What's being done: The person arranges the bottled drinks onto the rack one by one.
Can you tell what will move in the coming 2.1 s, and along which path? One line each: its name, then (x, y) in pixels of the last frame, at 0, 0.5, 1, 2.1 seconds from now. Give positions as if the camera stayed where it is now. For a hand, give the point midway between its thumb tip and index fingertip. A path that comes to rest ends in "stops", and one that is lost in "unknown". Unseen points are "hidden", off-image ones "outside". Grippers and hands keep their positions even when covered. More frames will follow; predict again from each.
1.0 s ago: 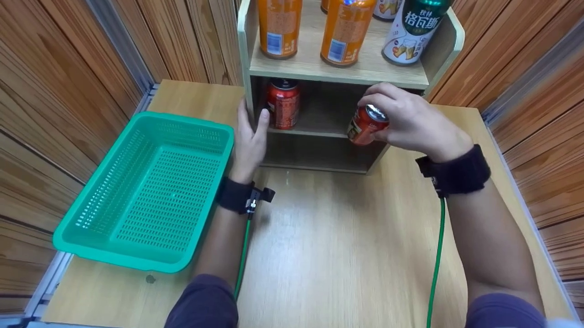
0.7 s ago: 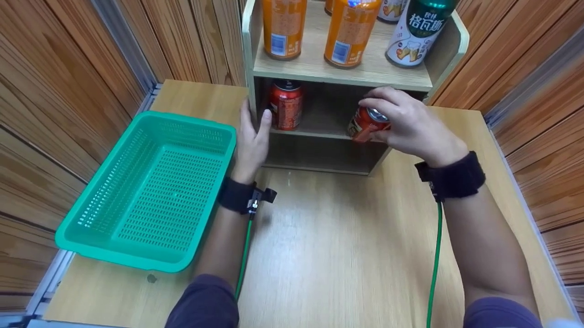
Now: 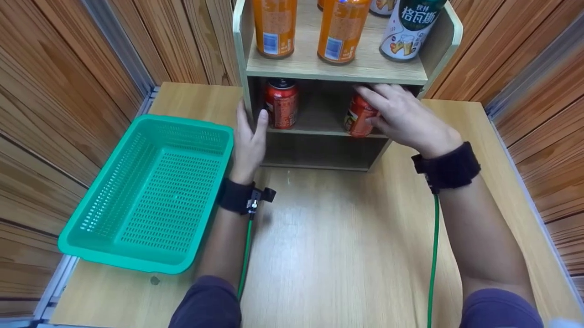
right hand: (366, 106) (371, 105) (372, 102) (408, 120)

